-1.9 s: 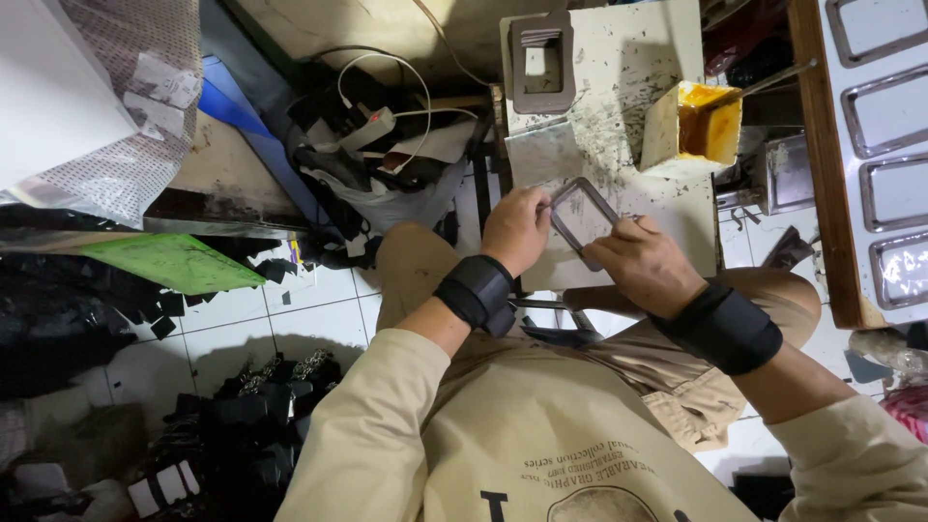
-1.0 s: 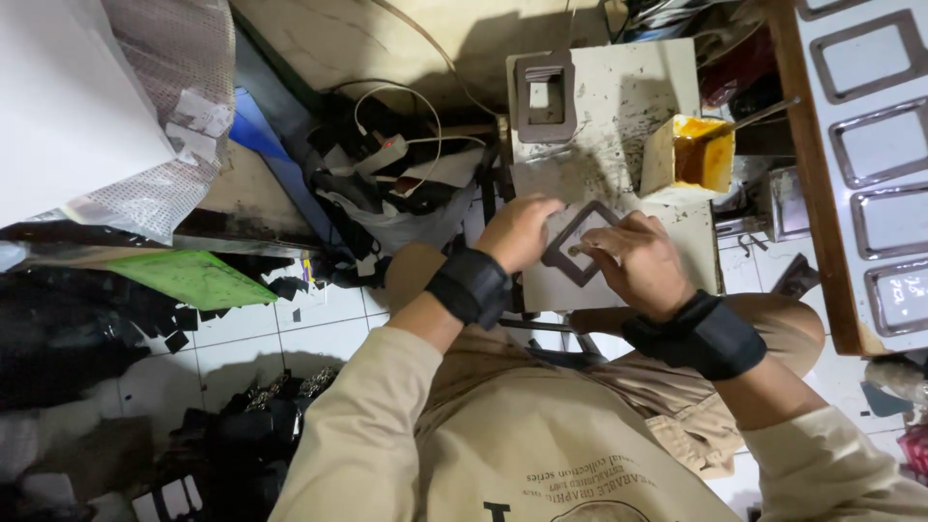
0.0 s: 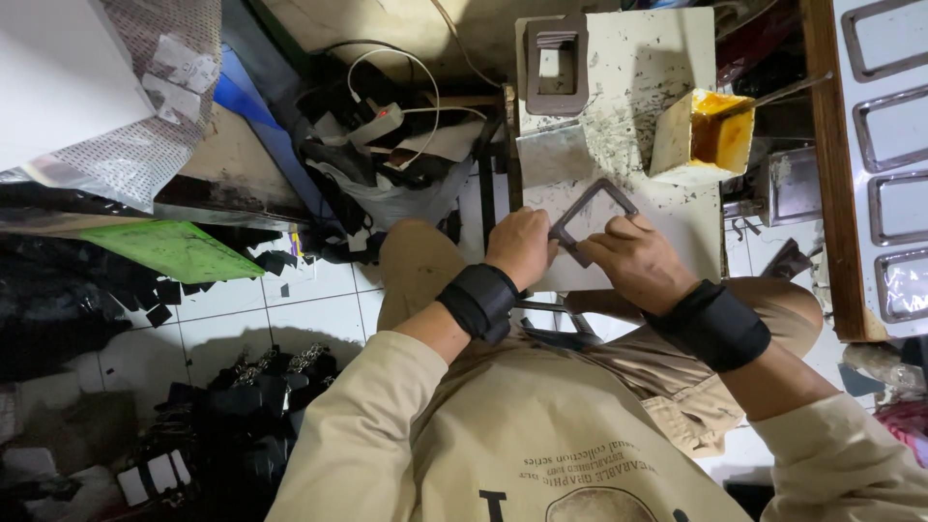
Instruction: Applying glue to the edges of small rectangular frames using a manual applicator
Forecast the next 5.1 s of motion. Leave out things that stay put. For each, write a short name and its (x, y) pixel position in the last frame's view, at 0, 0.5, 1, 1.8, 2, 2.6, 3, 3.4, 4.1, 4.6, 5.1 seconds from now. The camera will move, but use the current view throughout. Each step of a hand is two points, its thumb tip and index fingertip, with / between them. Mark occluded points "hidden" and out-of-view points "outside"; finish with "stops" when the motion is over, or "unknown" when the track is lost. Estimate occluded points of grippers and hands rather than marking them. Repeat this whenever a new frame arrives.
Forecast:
brown rectangular frame: (594, 222) (594, 219) (624, 256) (602, 252) stops
small white glue applicator: (606, 240) (611, 243) (735, 201) (741, 161) (726, 158) (721, 158) (723, 156) (720, 158) (712, 154) (700, 157) (731, 181)
left hand: (556, 244)/(542, 236) (550, 243)/(540, 230) (592, 228)/(595, 232) (544, 182)/(533, 170) (541, 186)/(533, 170) (549, 198)/(542, 197) (533, 195)/(537, 194) (525, 183)/(529, 169) (551, 177)/(551, 173) (531, 190)/(531, 186) (524, 174)/(532, 169)
right hand: (577, 247)/(586, 264) (619, 247)/(614, 249) (752, 207)/(756, 192) (749, 163)/(756, 146) (732, 164)/(738, 147) (729, 165)/(732, 150) (730, 155)/(734, 144) (730, 158)/(733, 146) (718, 160)/(723, 147) (707, 163)/(708, 148) (743, 176)/(729, 165)

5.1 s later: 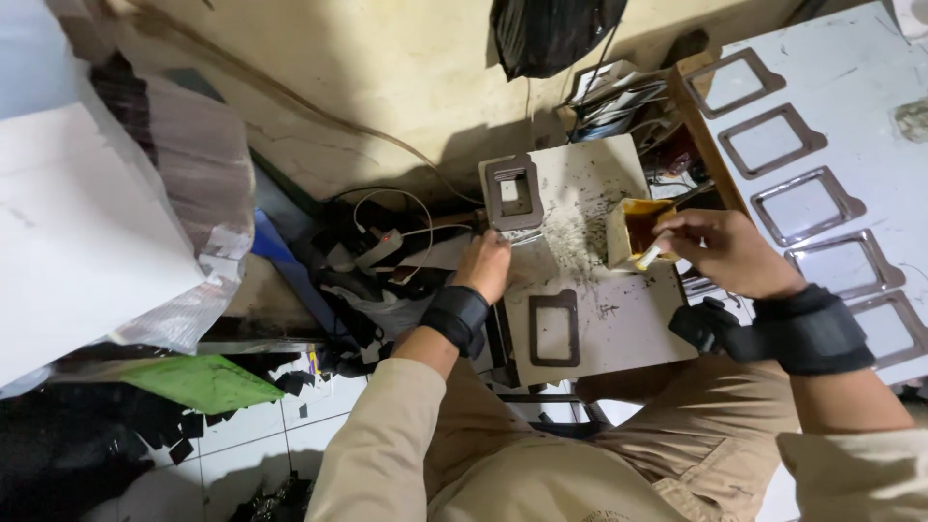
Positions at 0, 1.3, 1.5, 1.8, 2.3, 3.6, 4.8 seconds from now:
small white glue applicator: (654, 249) (588, 246) (586, 247) (586, 251) (608, 258) (599, 251) (615, 237)
clear plastic sheet: (531, 261) (547, 276) (552, 275) (550, 272) (550, 249) (545, 240) (522, 242)
left hand: (496, 261)/(503, 256) (542, 290)/(559, 267) (544, 292)/(562, 268) (542, 287)/(561, 263) (535, 264)/(541, 238) (548, 256)/(543, 225) (540, 251)/(520, 233)
right hand: (660, 245)/(650, 237) (598, 248)/(597, 235) (592, 246)/(591, 235) (594, 249)/(590, 240) (616, 261)/(618, 251) (609, 253)/(613, 251) (629, 241)/(639, 233)

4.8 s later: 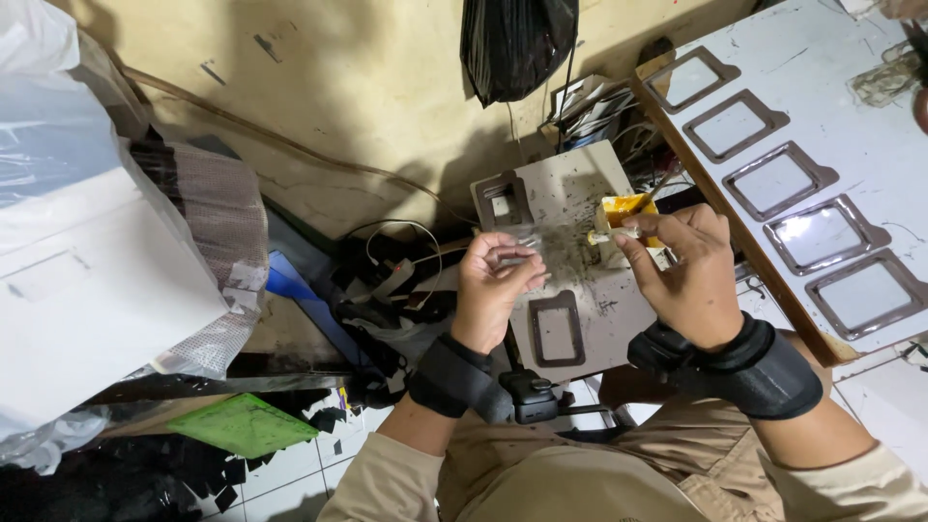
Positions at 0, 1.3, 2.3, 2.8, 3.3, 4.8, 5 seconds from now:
small white glue applicator: (606, 236) (593, 255) (648, 224) (633, 230) (639, 232) (590, 269) (595, 282)
clear plastic sheet: (522, 252) (546, 251) (521, 252) (538, 267) (542, 256) stops
left hand: (540, 258)/(519, 244) (549, 265)/(535, 244) (532, 260)/(512, 252) (543, 266)/(535, 249) (543, 264)/(540, 243) (547, 262)/(541, 235) (544, 260)/(537, 233)
right hand: (620, 239)/(629, 230) (608, 263)/(611, 263) (653, 228)/(657, 215) (640, 231)/(638, 222) (650, 222)/(642, 217) (597, 270)/(600, 263) (599, 286)/(602, 279)

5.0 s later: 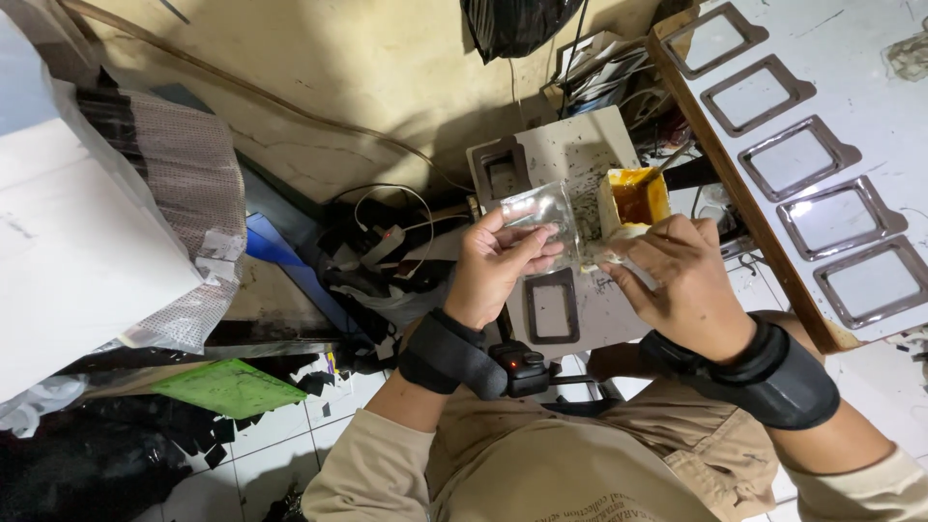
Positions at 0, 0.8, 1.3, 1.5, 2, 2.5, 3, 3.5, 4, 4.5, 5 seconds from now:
small white glue applicator: (600, 261) (627, 250) (642, 244) stops
clear plastic sheet: (541, 228) (525, 240) (521, 234) (527, 232) (544, 235) (546, 254) (571, 258) (561, 284) (563, 293) (558, 292) (556, 290)
left hand: (547, 235)/(540, 206) (525, 233)/(510, 225) (527, 234)/(515, 222) (530, 235)/(518, 223) (533, 233)/(536, 240) (506, 227)/(542, 235) (506, 267)/(515, 291) (536, 277)/(537, 277) (537, 290)/(535, 292) stops
right hand: (605, 265)/(608, 258) (675, 245)/(681, 242) (656, 266)/(663, 258) (650, 264)/(658, 258) (543, 275)/(560, 236) (553, 262)/(565, 251) (592, 263)/(593, 256) (583, 281)/(583, 275) (583, 285)/(585, 281) stops

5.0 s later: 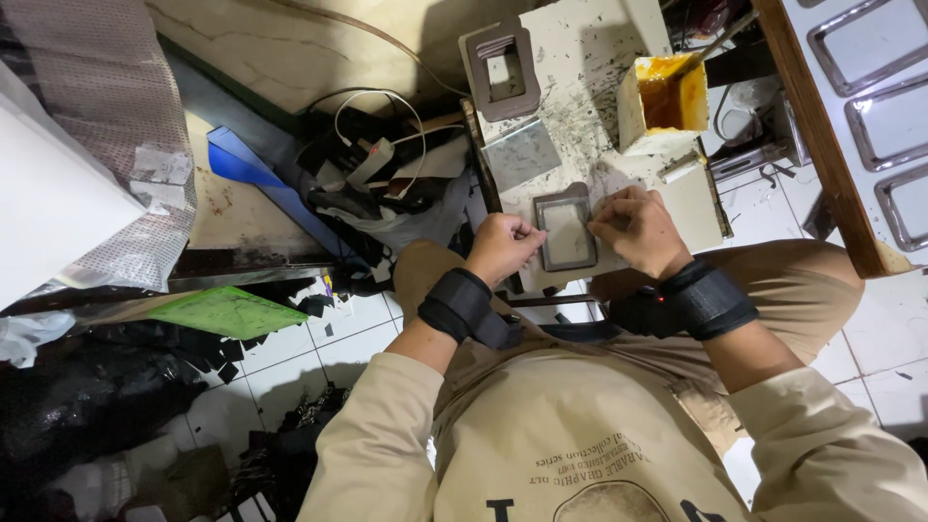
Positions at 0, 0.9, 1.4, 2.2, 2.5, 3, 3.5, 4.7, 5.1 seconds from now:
left hand: (540, 235)/(537, 238) (539, 233)/(537, 236) (539, 234)/(536, 237) (540, 234)/(538, 236) (542, 236)/(539, 238) (545, 240)/(535, 240) (541, 228)/(533, 212) (539, 218)/(535, 214) (540, 222)/(538, 219)
right hand: (592, 231)/(595, 227) (592, 229)/(595, 226) (592, 229)/(596, 226) (591, 227)/(599, 226) (591, 228)/(599, 225) (590, 230)/(604, 214) (573, 218)/(609, 182) (594, 207)/(615, 180) (588, 214)/(597, 200)

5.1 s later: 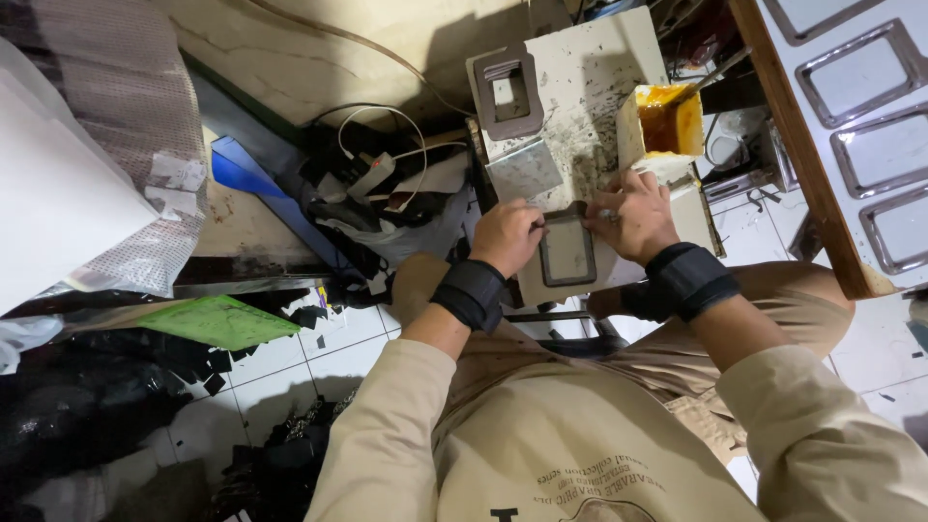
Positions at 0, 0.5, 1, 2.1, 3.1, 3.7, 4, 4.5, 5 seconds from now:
brown rectangular frame: (566, 246) (566, 246) (566, 246) (566, 246) (593, 219) outside outside outside outside
clear plastic sheet: (566, 248) (566, 248) (566, 248) (566, 248) (594, 221) outside outside outside outside
left hand: (540, 232)/(538, 229) (540, 256)/(537, 227) (550, 275)/(539, 221) (546, 279)/(537, 221) (571, 233)/(571, 205) (644, 226)/(650, 189) (643, 222)/(647, 191) (610, 219)/(609, 192) (508, 167)/(494, 182)
right hand: (587, 225)/(595, 212) (592, 249)/(598, 215) (592, 268)/(607, 204) (588, 272)/(619, 188) (607, 237)/(616, 193) outside outside outside (870, 154)/(851, 188)

